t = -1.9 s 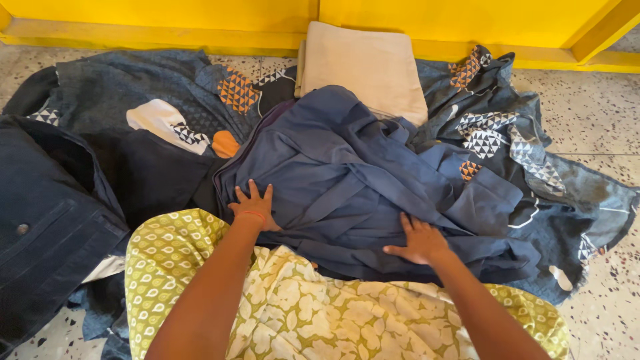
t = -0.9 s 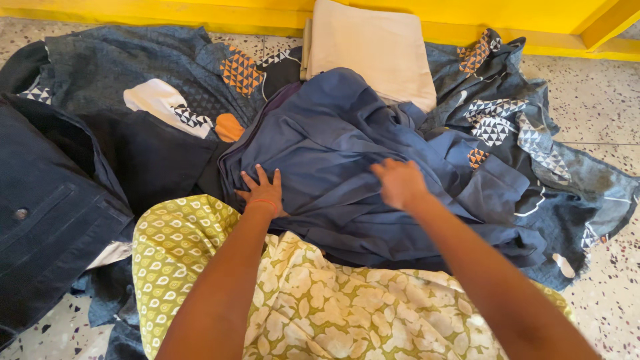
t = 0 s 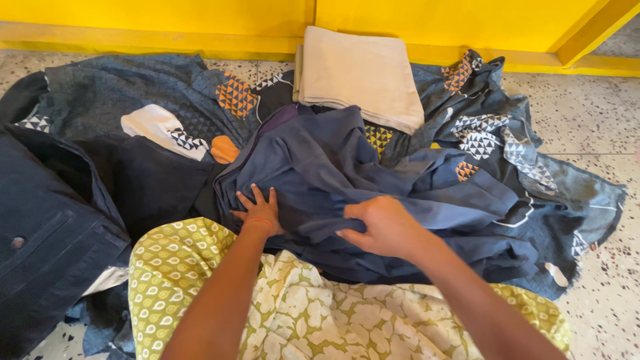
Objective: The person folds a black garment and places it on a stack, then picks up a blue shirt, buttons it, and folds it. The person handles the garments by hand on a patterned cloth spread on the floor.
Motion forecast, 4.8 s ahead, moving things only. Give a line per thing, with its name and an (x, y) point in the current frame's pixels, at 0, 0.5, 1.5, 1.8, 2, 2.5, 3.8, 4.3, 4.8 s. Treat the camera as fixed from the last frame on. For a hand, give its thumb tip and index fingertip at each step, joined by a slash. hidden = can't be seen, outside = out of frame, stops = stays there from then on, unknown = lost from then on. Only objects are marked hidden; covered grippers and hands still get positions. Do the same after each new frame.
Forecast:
blue button-up shirt: (365, 195) (363, 201) (352, 207) (354, 205) (351, 200) (359, 195) (363, 229) (382, 161) (451, 87)
left hand: (290, 235)/(273, 189) (323, 191)/(314, 200) (288, 212)/(284, 211) (288, 213)/(282, 200) (290, 215)/(283, 199) (284, 211)/(298, 176) (289, 188)/(285, 173) (295, 69)/(282, 45) outside
right hand: (345, 231)/(354, 220) (328, 203)/(325, 223) (430, 223)/(450, 212) (390, 213)/(395, 208) (406, 147)/(415, 147) (295, 238)/(302, 227) (447, 234)/(448, 213) (511, 91)/(522, 92) unknown

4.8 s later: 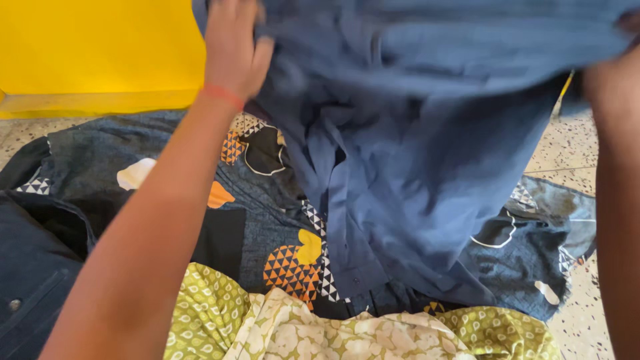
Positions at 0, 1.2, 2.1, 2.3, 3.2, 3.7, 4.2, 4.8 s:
blue button-up shirt: (410, 120) (357, 225) (389, 156) (394, 230) (385, 230) (387, 230) (377, 230) (374, 230)
left hand: (268, 44)/(258, 27) (258, 218)/(247, 223) (260, 165)/(255, 154) (262, 238)/(261, 216) (272, 239)/(266, 230) (268, 243)/(265, 224) (252, 230)/(247, 228) (249, 234)/(251, 207)

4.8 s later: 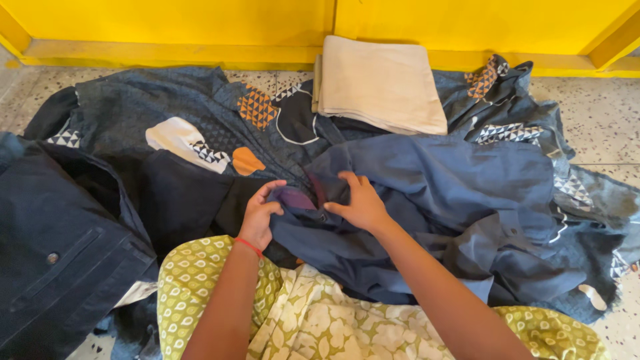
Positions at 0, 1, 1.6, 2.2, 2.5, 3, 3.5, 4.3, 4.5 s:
blue button-up shirt: (415, 218) (414, 220) (398, 215) (413, 208) (416, 222) (430, 244) (382, 223) (383, 236) (377, 235)
left hand: (282, 211)/(286, 183) (276, 204)/(267, 193) (254, 200)/(257, 176) (240, 195)/(241, 191) (250, 191)/(253, 181) (356, 206)/(359, 175) (273, 128)/(301, 133) (313, 230)/(310, 173) (302, 217)/(297, 185)
right hand: (330, 206)/(342, 178) (357, 206)/(361, 198) (376, 157)/(376, 149) (482, 119)/(484, 116) (445, 156)/(447, 153) (384, 203)/(388, 191) (401, 242)/(394, 210) (425, 270)/(425, 227) (438, 259)/(433, 237)

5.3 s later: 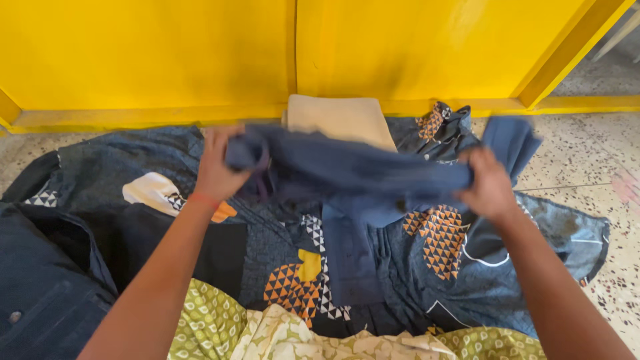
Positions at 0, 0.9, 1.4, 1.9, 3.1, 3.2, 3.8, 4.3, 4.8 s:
blue button-up shirt: (355, 178) (358, 243) (349, 259) (339, 274) (345, 265) (340, 257) (345, 250) (334, 234) (318, 240)
left hand: (247, 165)/(239, 136) (220, 249)/(225, 249) (205, 230)/(209, 229) (235, 222)/(247, 227) (255, 242)/(249, 232) (258, 235)/(252, 223) (250, 227)/(246, 217) (212, 209)/(206, 200) (193, 212)/(175, 187)
right hand: (457, 193)/(463, 164) (306, 288)/(302, 278) (371, 327)/(366, 325) (309, 210)/(301, 198) (328, 180)/(327, 175) (339, 165)/(339, 160) (371, 180)/(373, 173) (425, 149)/(426, 146) (384, 158)/(380, 159)

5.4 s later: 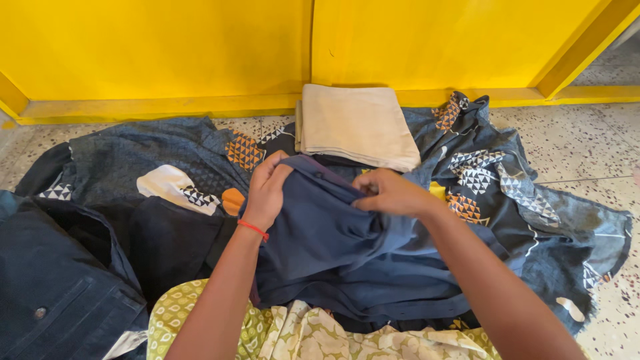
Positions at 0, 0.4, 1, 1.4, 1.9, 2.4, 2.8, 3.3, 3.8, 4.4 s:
blue button-up shirt: (350, 245) (361, 229) (363, 235) (354, 236) (356, 235) (362, 242) (355, 245) (362, 252) (360, 249) (365, 257)
left hand: (294, 165)/(296, 172) (321, 175)/(313, 182) (294, 171)/(282, 171) (287, 162)/(284, 154) (254, 155)/(254, 143) (280, 171)/(280, 157) (271, 253)/(274, 233) (282, 279)/(281, 276) (278, 282)/(281, 271) (254, 252)/(254, 242)
right hand: (355, 203)/(353, 198) (428, 135)/(426, 123) (415, 180)/(407, 175) (430, 172)/(432, 162) (496, 174)/(497, 168) (339, 207)/(338, 202) (440, 201)/(437, 192) (413, 290)/(404, 278) (413, 293)/(405, 280) (431, 254)/(429, 248)

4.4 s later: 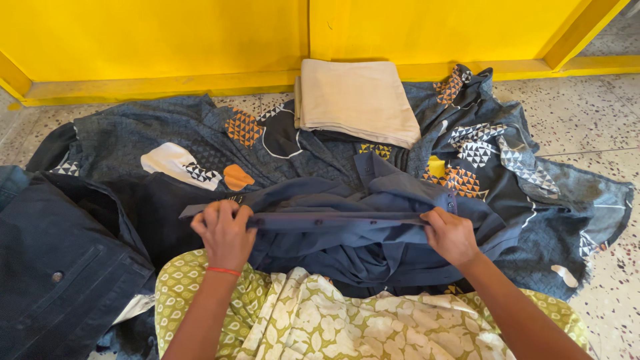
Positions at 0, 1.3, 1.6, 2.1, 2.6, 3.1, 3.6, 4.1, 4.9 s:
blue button-up shirt: (360, 228) (358, 227) (362, 228) (382, 212) (376, 207) (365, 193) (365, 178) (379, 198) (291, 139)
left hand: (251, 225)/(249, 215) (216, 262)/(217, 259) (223, 224)/(221, 218) (260, 141)/(276, 137) (257, 120)/(262, 109) (174, 118)/(185, 101) (212, 187)/(185, 187) (310, 170)/(309, 156) (104, 99)/(94, 93)
right hand: (426, 225)/(424, 219) (436, 257)/(436, 247) (445, 219)/(445, 214) (339, 198)/(347, 186) (293, 238)/(306, 230) (349, 220)/(354, 214) (389, 108)/(387, 97) (322, 169)/(325, 161) (336, 151)/(324, 134)

